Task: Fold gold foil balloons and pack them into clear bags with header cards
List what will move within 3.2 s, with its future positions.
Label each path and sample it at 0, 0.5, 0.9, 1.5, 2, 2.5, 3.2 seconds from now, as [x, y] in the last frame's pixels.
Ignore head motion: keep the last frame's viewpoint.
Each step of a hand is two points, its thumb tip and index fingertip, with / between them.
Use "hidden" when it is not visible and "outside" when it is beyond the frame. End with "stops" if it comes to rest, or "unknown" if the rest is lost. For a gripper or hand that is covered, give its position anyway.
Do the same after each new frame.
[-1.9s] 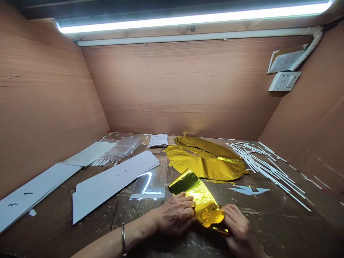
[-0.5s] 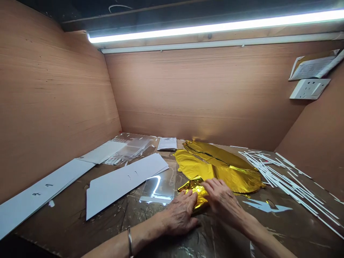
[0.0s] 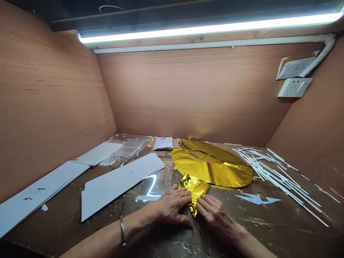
left hand: [193, 224]/[193, 206] [195, 219]/[192, 208] [193, 219]/[194, 200] [186, 193]/[190, 180] [191, 196]/[191, 194] [192, 199]/[192, 200] [138, 189]/[136, 168]
right hand: [198, 209]/[195, 210] [206, 207]/[199, 210] [204, 207]/[200, 210] [204, 192]/[205, 193] [202, 190]/[203, 188] [206, 199]/[198, 193] unknown

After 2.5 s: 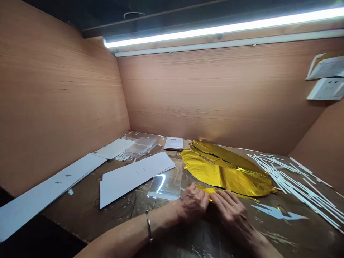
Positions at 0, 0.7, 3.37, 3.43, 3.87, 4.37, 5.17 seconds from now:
gold foil balloon: [209, 193] hidden hidden hidden [206, 209] hidden hidden
white printed header card: [137, 176] [135, 173] [178, 195] [180, 194] [187, 199] [209, 204] [208, 208]
left hand: [203, 202]/[203, 203] [150, 185]/[148, 164] [159, 194]/[166, 190] [160, 189]/[164, 181] [177, 183]/[179, 177] [214, 236]/[205, 195] [201, 191]/[199, 184]

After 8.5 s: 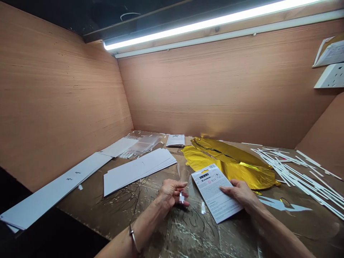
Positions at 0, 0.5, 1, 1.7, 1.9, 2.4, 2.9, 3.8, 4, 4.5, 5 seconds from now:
white printed header card: [217, 192] [219, 192] [210, 227] [203, 200] [203, 187] [203, 186] [203, 184] [193, 179] [194, 179] [195, 177] [194, 180]
clear plastic bag: [191, 192] [188, 187] [185, 184] [192, 180] [201, 176] [206, 172] [202, 181] [195, 183] [196, 181] [197, 181] [195, 184]
white plastic straw: hidden hidden hidden hidden hidden hidden hidden hidden hidden [330, 198] [274, 186]
left hand: [187, 184]/[182, 184] [191, 188]/[187, 188] [188, 179]/[184, 187] [190, 179]/[193, 179] [198, 180]/[203, 176] [198, 182]/[204, 177] [192, 177]/[198, 175] [192, 182]/[182, 171] [198, 197]/[194, 179] [195, 194]/[195, 184] [189, 195]/[196, 186]
right hand: [219, 187]/[222, 188] [222, 186]/[224, 188] [220, 222]/[218, 216] [211, 191]/[211, 192] [216, 189]/[216, 180] [216, 182]/[211, 180] [214, 190]/[210, 188] [231, 169]/[234, 165] [297, 181]/[305, 181] [322, 191]/[323, 194] [285, 200]/[282, 197]

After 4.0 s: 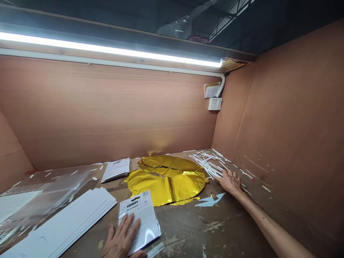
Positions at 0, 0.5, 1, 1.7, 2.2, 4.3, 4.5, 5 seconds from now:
white printed header card: [139, 221] [141, 217] [139, 223] [140, 208] [137, 220] [134, 231] [131, 235] [135, 227]
clear plastic bag: [140, 225] [142, 223] [140, 229] [142, 211] [138, 223] [137, 238] [133, 243] [135, 230]
white plastic straw: hidden [231, 180] [204, 190] [167, 213] [151, 236] hidden hidden hidden
left hand: [145, 249]/[140, 220] [140, 246]/[141, 226] [132, 254]/[142, 230] [139, 227]/[143, 227] [148, 236]/[145, 225] [139, 241]/[145, 220] outside [130, 251]/[134, 257]
right hand: [216, 176]/[219, 174] [227, 177]/[228, 179] [212, 201]/[210, 197] [175, 217]/[176, 227] [158, 237]/[155, 239] unknown

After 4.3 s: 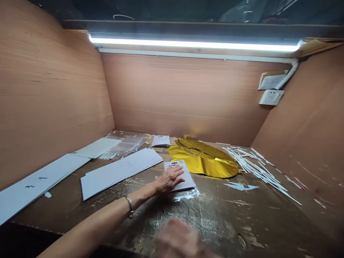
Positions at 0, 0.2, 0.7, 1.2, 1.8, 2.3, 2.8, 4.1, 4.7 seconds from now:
white printed header card: [179, 176] [179, 175] [179, 174] [182, 167] [158, 165] [131, 178] [143, 185] [141, 196] [146, 198]
clear plastic bag: [181, 180] [180, 179] [179, 176] [182, 167] [158, 165] [131, 179] [143, 186] [141, 197] [146, 199]
left hand: [183, 181]/[185, 174] [178, 209]/[184, 191] [176, 184]/[178, 189] [176, 179]/[167, 167] [152, 181]/[152, 175] [126, 195]/[127, 186] [135, 204]/[138, 193] [131, 206]/[135, 198] [140, 205]/[142, 204]
right hand: outside/[151, 251] [205, 191]/[195, 186] [193, 182]/[195, 186] [195, 180]/[195, 171] [200, 192]/[196, 194] outside [164, 195]/[161, 198] [161, 210]/[164, 212] [152, 224]/[150, 219]

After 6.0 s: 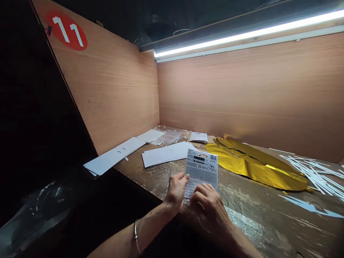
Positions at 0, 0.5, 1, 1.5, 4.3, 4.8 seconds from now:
white printed header card: [202, 173] [200, 173] [200, 175] [182, 159] [182, 154] [174, 152]
clear plastic bag: [202, 174] [200, 174] [200, 175] [182, 159] [182, 154] [174, 153]
left hand: [193, 174]/[193, 180] [192, 174]/[191, 179] [192, 175]/[192, 180] [174, 161]/[177, 161] [172, 155]/[174, 154] [166, 154]/[167, 152]
right hand: [194, 200]/[194, 207] [190, 207]/[192, 210] [190, 207]/[194, 211] [186, 231]/[187, 230] unknown

